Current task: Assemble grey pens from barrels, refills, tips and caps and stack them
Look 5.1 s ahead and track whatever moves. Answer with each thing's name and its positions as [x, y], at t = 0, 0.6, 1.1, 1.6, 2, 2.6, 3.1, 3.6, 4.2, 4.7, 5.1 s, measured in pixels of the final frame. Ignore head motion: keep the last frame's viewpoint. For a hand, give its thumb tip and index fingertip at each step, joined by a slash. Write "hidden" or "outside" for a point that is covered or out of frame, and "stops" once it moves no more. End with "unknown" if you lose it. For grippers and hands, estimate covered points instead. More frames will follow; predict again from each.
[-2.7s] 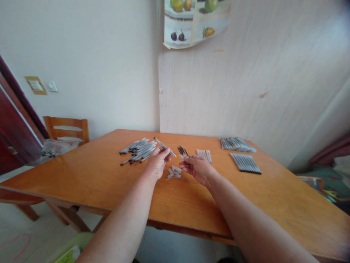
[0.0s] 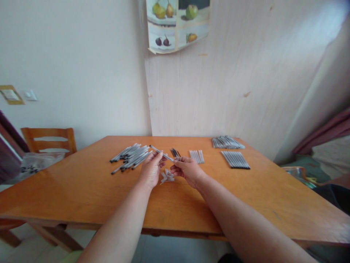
grey pen with black end: [162, 154] [175, 156] [181, 156] [178, 154] [179, 150] [196, 141] [223, 139] [232, 151] [232, 154] hidden hidden
left hand: [163, 153]/[162, 154] [167, 157]/[165, 158] [173, 164]/[173, 163] [172, 161]/[170, 162] [175, 162]/[172, 164] [164, 159]/[162, 162] stops
right hand: [173, 162]/[174, 163] [187, 152]/[190, 154] [190, 149]/[192, 151] [181, 157]/[182, 160] [176, 159]/[179, 162] [196, 151]/[195, 152] [223, 147]/[224, 150] [235, 159]/[238, 160] [236, 160]/[238, 160] [236, 161]/[237, 160] [240, 160]/[240, 160]

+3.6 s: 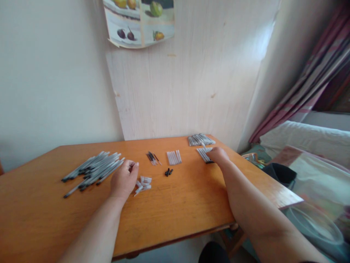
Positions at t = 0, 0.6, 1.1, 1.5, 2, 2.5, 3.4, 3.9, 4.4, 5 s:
left hand: [138, 165]/[136, 168] [137, 166]/[135, 168] [137, 165]/[135, 168] [137, 164]/[135, 168] [135, 164]/[133, 167] [129, 164]/[128, 168] [116, 176]/[113, 174] [125, 172]/[124, 171] [128, 171]/[128, 171] [131, 170]/[130, 170]
right hand: [209, 155]/[211, 156] [209, 156]/[211, 156] [209, 157]/[210, 156] [212, 155]/[213, 156] [209, 153]/[210, 156] [193, 156]/[192, 158] [188, 160]/[187, 161] [186, 161]/[185, 162] [183, 162]/[181, 162] [187, 161]/[189, 162]

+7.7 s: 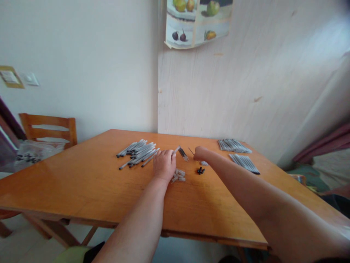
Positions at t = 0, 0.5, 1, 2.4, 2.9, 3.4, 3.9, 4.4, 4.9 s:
grey pen barrel: [175, 152] [171, 151] [153, 143] hidden hidden [151, 142] [169, 146] [180, 155] [182, 157]
thin black ink refill: hidden hidden hidden hidden hidden [166, 167] [198, 148] [202, 147] [196, 151]
left hand: [174, 155]/[174, 156] [171, 154]/[171, 154] [153, 145]/[152, 143] unknown

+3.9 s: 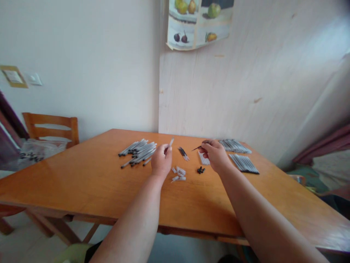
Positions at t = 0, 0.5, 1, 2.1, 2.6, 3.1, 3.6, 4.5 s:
grey pen barrel: [170, 146] [180, 155] [182, 157] [183, 156] [183, 156] stops
small black pen tip: hidden hidden hidden hidden [203, 168] [204, 161] [199, 155] [196, 156]
left hand: [170, 149]/[171, 148] [181, 157]/[183, 157] [184, 159]/[185, 159] [183, 160]/[185, 159] [183, 160]/[185, 159] [183, 160]/[185, 159] [185, 161]/[187, 160] [186, 162]/[188, 161]
right hand: [201, 145]/[202, 145] [208, 144]/[208, 146] [204, 147]/[204, 147] [207, 164]/[203, 163] [207, 171]/[203, 170] [205, 162]/[205, 163] [199, 155]/[199, 154] [197, 157]/[197, 156]

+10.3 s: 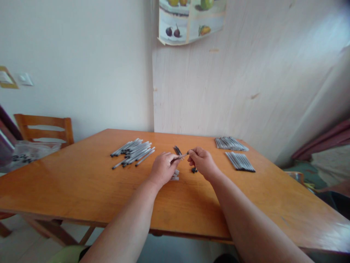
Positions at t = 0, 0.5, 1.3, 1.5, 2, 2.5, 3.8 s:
grey pen barrel: [178, 159] [172, 153] [165, 151] [165, 151] [163, 149] [165, 151] [167, 153]
small black pen tip: [188, 153] [180, 144] [164, 136] [164, 137] [154, 137] [154, 138] [156, 143]
translucent pen cap: hidden hidden hidden [175, 177] [177, 165] stops
left hand: [179, 161]/[181, 161] [175, 156]/[177, 154] [168, 149]/[167, 148] [168, 149]/[167, 148] [166, 147]/[164, 148] [167, 147]/[164, 149] [170, 151]/[167, 154]
right hand: [189, 151]/[190, 157] [184, 160]/[185, 163] [178, 181]/[177, 179] [179, 183]/[178, 181] [177, 167]/[179, 171] [177, 163]/[179, 167] [177, 165]/[178, 166]

